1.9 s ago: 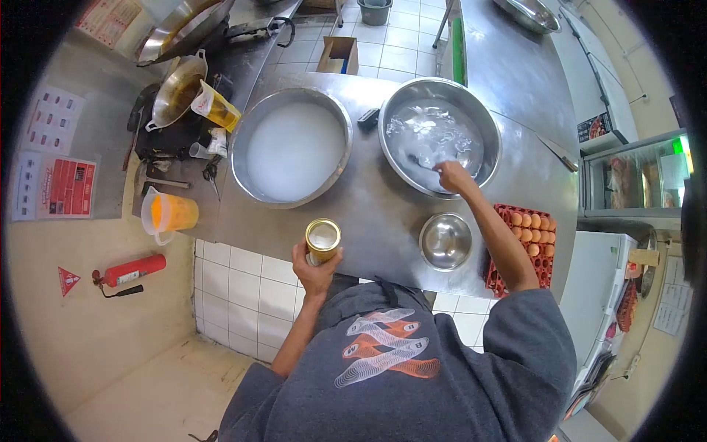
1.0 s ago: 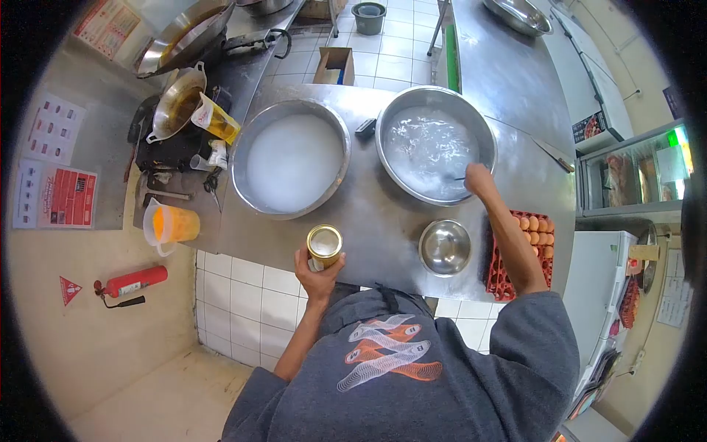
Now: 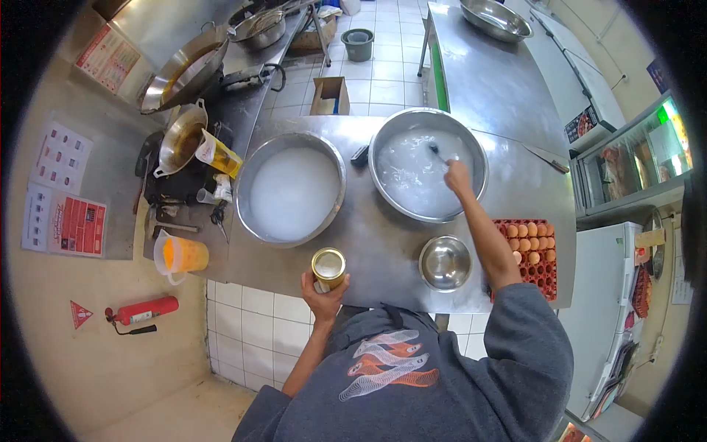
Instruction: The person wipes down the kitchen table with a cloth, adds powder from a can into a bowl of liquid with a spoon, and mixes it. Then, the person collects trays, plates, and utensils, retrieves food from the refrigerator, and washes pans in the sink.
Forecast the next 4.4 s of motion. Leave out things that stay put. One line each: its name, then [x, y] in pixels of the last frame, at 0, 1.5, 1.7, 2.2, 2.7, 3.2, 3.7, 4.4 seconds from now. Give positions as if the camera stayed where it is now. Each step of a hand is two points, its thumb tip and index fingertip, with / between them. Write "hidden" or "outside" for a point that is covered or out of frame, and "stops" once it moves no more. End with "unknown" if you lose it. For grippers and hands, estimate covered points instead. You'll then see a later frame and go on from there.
gold powder can: [328, 269] [335, 275] [337, 277] [342, 287] [306, 309] [230, 299] [202, 252] [205, 244]
long black spoon: [439, 155] [446, 165] [462, 180] [464, 192] [463, 196] [436, 225] [221, 239] hidden
left hand: [347, 277]/[323, 267] [357, 283]/[333, 274] [359, 284]/[335, 276] [365, 294]/[342, 286] [323, 317]/[300, 310] [239, 308]/[222, 299] [210, 253]/[198, 253] [224, 254]/[216, 255]
right hand: [449, 171]/[447, 166] [466, 184]/[461, 179] [481, 209]/[476, 197] [485, 227]/[481, 213] [469, 236]/[468, 231] [442, 246]/[447, 243] [241, 259]/[244, 259] [219, 254]/[225, 245]

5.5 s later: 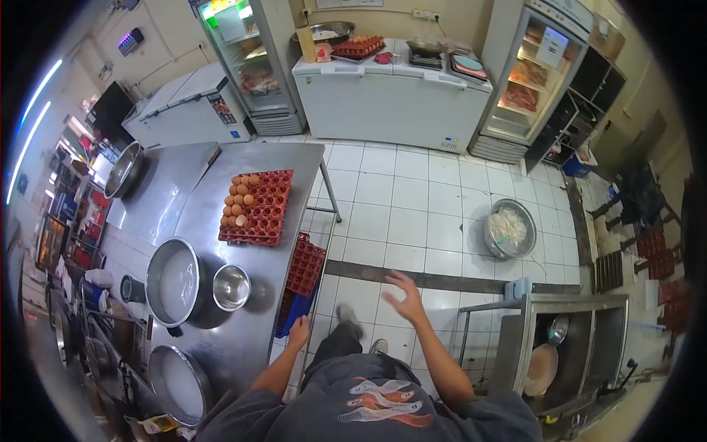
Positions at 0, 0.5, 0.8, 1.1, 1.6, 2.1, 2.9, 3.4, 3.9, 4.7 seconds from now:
glass refrigerator door: [246, 57] [246, 57] [246, 57] [246, 57] [246, 57] [246, 57] [246, 57] [246, 57] [237, 43] [235, 45]
left hand: [305, 317]/[305, 320] [323, 276]/[324, 287] [331, 239]/[333, 250] [352, 214]/[352, 225] [331, 163]/[332, 170] [320, 125]/[319, 131] [278, 73]/[264, 87] [225, 112]/[227, 110] [192, 129]/[194, 131] [191, 108]/[192, 108]
right hand: [392, 289]/[391, 274] [434, 269]/[438, 276] [429, 201]/[432, 211] [437, 148]/[439, 160] [409, 77]/[413, 78] [387, 75]/[390, 78] [274, 57]/[266, 68] [242, 62]/[243, 64] [215, 56]/[221, 54] [215, 77]/[220, 79]

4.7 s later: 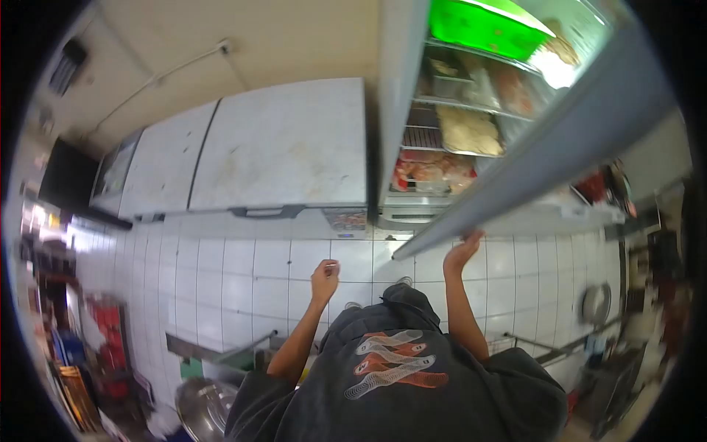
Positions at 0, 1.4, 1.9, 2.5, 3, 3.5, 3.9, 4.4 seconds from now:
glass refrigerator door: [541, 155] [587, 208] [575, 215] [464, 71] [419, 68] stops
small steel food container: [450, 84] [466, 79] [381, 245] [334, 228] [368, 236] [434, 404] [426, 428] [432, 441]
left hand: [339, 267]/[337, 263] [459, 94]/[461, 98] [359, 249]/[366, 244] [313, 240]/[323, 237] [349, 224]/[352, 229] [444, 403]/[438, 402] [439, 418]/[433, 411] [502, 240]/[500, 236]
right hand: [479, 231]/[469, 224] [542, 303]/[554, 300] [498, 281]/[498, 276] [406, 138]/[406, 141] [394, 284]/[391, 288] [345, 378]/[344, 370] [344, 333]/[340, 328] [461, 316]/[451, 317]

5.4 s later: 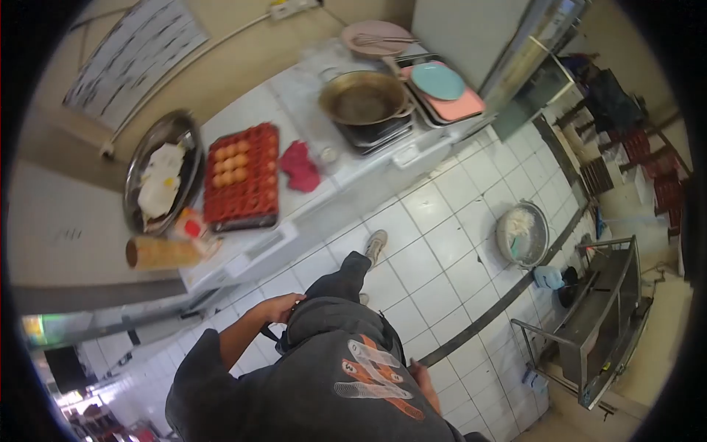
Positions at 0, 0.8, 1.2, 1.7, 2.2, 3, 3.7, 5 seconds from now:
pink plastic tray: [446, 95] [446, 95] [443, 91] [463, 71] [423, 74] [259, 88] [262, 105] [507, 54]
light blue plate: [437, 81] [437, 81] [437, 79] [455, 60] [409, 65] [252, 85] [257, 104] [508, 47]
left hand: [304, 297]/[310, 309] [441, 119]/[425, 116] [437, 108]/[434, 114] [445, 110]/[438, 110] [455, 111]/[447, 117] [377, 167]/[374, 173] [351, 171]/[351, 172] [460, 93]/[456, 101]
right hand: [412, 359]/[400, 365] [516, 117]/[513, 120] [479, 102]/[480, 103] [503, 80]/[499, 80] [473, 65]/[466, 65] [293, 56]/[288, 59] [282, 71]/[280, 77] [547, 69]/[543, 71]

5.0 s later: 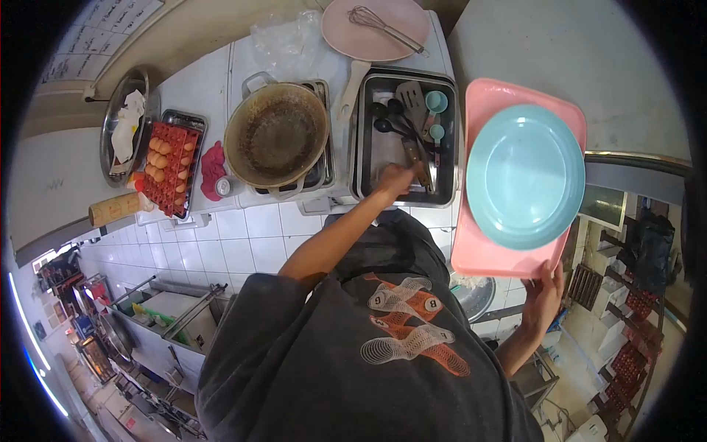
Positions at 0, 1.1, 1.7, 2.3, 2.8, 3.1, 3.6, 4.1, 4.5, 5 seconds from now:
pink plastic tray: [518, 180] [488, 186] [473, 174] [415, 133] [263, 118] [230, 135] [237, 137] [265, 149] [243, 167] [234, 178]
light blue plate: [525, 177] [485, 213] [476, 199] [426, 152] [270, 134] [230, 148] [237, 147] [265, 158] [241, 177] [235, 186]
wide metal scraper with wooden handle: [413, 152] [390, 140] [374, 125] [206, 118] [127, 142] hidden hidden hidden hidden hidden
left hand: [419, 169]/[411, 172] [401, 155]/[401, 155] [374, 154]/[377, 164] [186, 173]/[206, 169] [120, 154]/[120, 160] [113, 126]/[105, 129] [207, 210]/[212, 167] [257, 219]/[253, 191] [240, 239]/[235, 213] [236, 248]/[227, 221]
right hand: [550, 261]/[548, 251] [517, 269]/[519, 254] [509, 253]/[510, 236] [475, 206]/[475, 190] [280, 185]/[300, 164] [257, 195]/[266, 186] [294, 188]/[293, 179] [335, 189]/[332, 178] [389, 155]/[431, 124] [407, 137]/[425, 131]

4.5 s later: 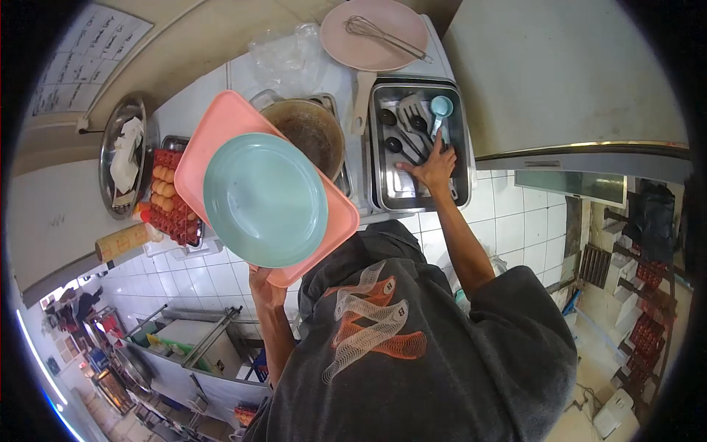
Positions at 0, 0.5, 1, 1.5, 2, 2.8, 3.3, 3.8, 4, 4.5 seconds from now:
pink plastic tray: [265, 189] [257, 202] [257, 211] [248, 220] [224, 256] [171, 321] [156, 317] [151, 306] [149, 315] [195, 353]
light blue plate: [265, 200] [259, 210] [260, 217] [256, 223] [232, 259] [174, 323] [157, 318] [152, 303] [150, 312] [192, 348]
wide metal scraper with wooden handle: hidden hidden hidden hidden [135, 156] [135, 156] [135, 156] [119, 219] [116, 252] [122, 349]
bunch of black utensils and teal measuring spoons: [418, 128] [425, 127] [425, 123] [428, 123] [408, 110] [103, 200] [120, 171] [131, 169] [128, 168] hidden
left hand: [271, 264]/[262, 237] [268, 273]/[254, 247] [269, 275]/[256, 253] [266, 285]/[253, 261] [248, 308]/[237, 289] [189, 352]/[187, 341] [160, 335]/[167, 332] [157, 326]/[166, 320] [159, 330]/[166, 325] [212, 352]/[212, 352]
right hand: [406, 163]/[443, 129] [419, 144]/[435, 136] [413, 134]/[421, 144] [414, 139]/[423, 137] [396, 139]/[408, 136] [108, 212]/[116, 207] [123, 187]/[128, 177] [138, 163]/[142, 150] [123, 164]/[124, 154] [133, 340]/[142, 340]

